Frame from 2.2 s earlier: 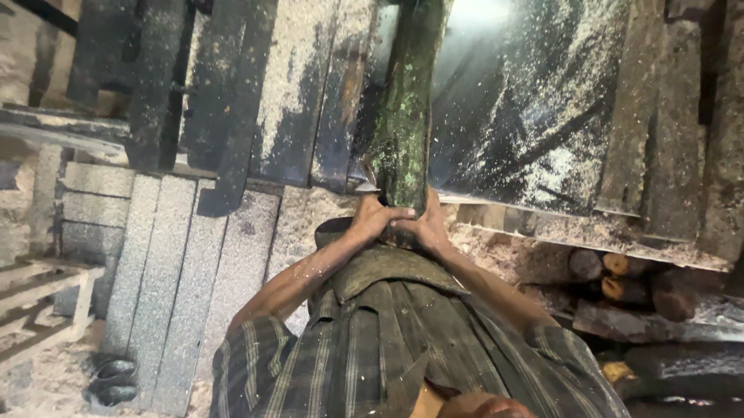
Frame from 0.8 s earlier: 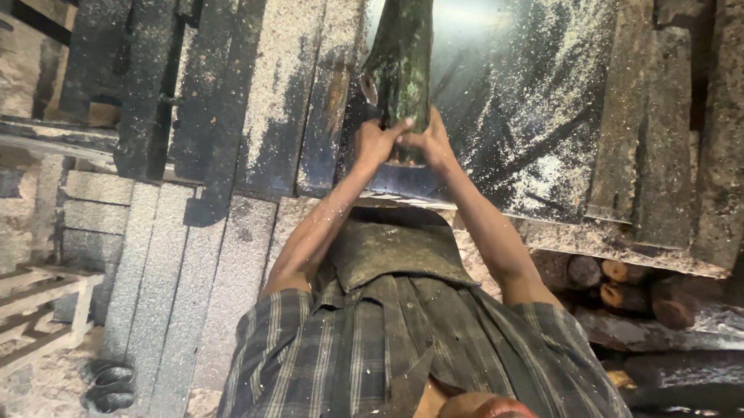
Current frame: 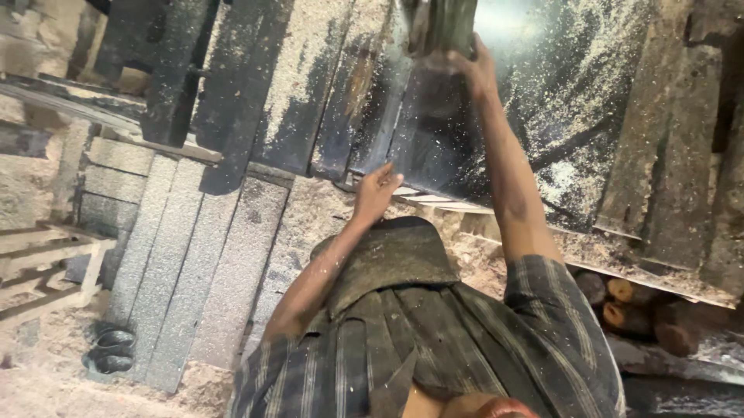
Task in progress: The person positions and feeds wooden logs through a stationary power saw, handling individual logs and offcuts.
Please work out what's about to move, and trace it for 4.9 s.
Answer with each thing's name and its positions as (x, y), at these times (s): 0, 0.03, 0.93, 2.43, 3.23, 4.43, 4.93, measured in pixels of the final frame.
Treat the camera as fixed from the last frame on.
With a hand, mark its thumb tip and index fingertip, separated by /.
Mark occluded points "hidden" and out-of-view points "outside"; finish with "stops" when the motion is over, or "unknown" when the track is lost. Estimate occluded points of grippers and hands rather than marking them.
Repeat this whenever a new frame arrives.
mossy green log: (442, 23) (443, 20) (546, 107) (425, 247) (420, 239) (434, 175) (440, 143)
left hand: (400, 176)/(390, 163) (399, 181)/(389, 167) (412, 259)/(412, 249) (390, 377)/(384, 311) (388, 382)/(380, 310) (400, 307)/(396, 250) (407, 265)/(403, 213)
right hand: (458, 58)/(469, 39) (464, 59)/(475, 43) (593, 197)/(600, 196) (399, 365)/(432, 310) (395, 364)/(434, 307) (411, 286)/(440, 234) (418, 242)/(450, 196)

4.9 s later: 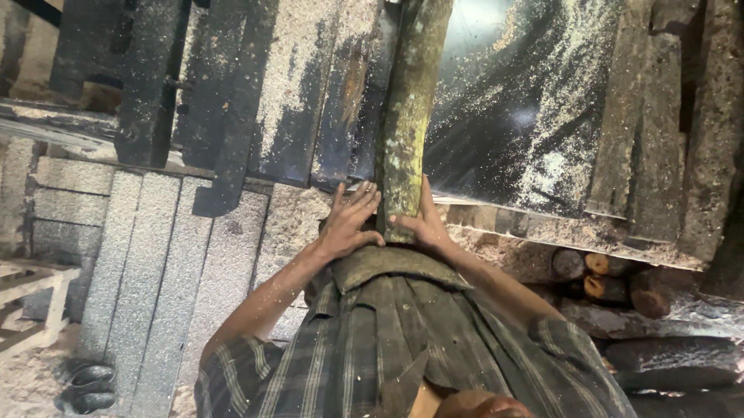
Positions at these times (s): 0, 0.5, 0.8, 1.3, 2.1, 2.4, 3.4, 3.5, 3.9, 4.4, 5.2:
mossy green log: (409, 116) (409, 83) (407, 51) (423, 31) (473, 88) (495, 112) (452, 141) (434, 161) (383, 198) (387, 177) (377, 124)
thin dark wood strip: hidden hidden hidden hidden (377, 196) (362, 157) (361, 112) (361, 112) hidden hidden hidden
left hand: (384, 244)/(377, 192) (387, 198)/(378, 147) (389, 145)/(380, 100) (331, 120)/(287, 83) (367, 301)/(361, 263) (362, 254)/(350, 232) (392, 245)/(386, 226) (386, 248)/(386, 235) (364, 308)/(357, 285) (367, 298)/(356, 272) (361, 241)/(362, 226)
right hand: (393, 219)/(422, 173) (398, 171)/(423, 130) (403, 120)/(424, 83) (435, 54)/(426, 51) (367, 246)/(370, 222) (361, 184)/(361, 174) (426, 140)/(471, 118) (407, 178)/(453, 148) (349, 267)/(392, 219) (353, 246)/(395, 196) (344, 187)/(388, 148)

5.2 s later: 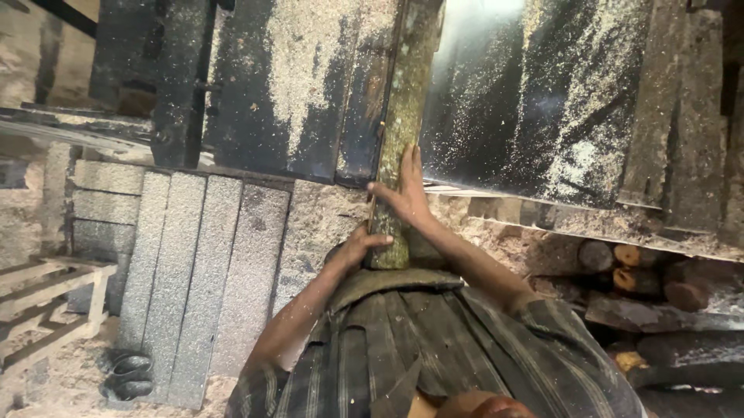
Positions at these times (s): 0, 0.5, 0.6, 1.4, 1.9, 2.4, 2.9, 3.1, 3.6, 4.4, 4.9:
mossy green log: (403, 122) (402, 124) (407, 124) (412, 81) (407, 20) hidden hidden hidden hidden hidden hidden
thin dark wood strip: hidden hidden hidden hidden (361, 93) (342, 103) (337, 130) (281, 73) hidden hidden hidden
left hand: (389, 239)/(390, 222) (374, 229)/(364, 208) (379, 248)/(360, 211) (374, 186)/(370, 160) (377, 64)/(371, 41) (364, 114)/(350, 98) (341, 169)/(334, 163) (282, 162)/(272, 161) (295, 123)/(284, 102) (498, 192)/(500, 175) (717, 214)/(690, 182)
right hand: (371, 185)/(415, 144) (372, 169)/(410, 133) (379, 187)/(411, 150) (402, 192)/(417, 150) (396, 110)/(420, 77) (392, 222)/(403, 191) (436, 256)/(442, 242) (472, 264)/(476, 264) (714, 330)/(742, 312) (681, 259)/(675, 258) outside/(738, 225)

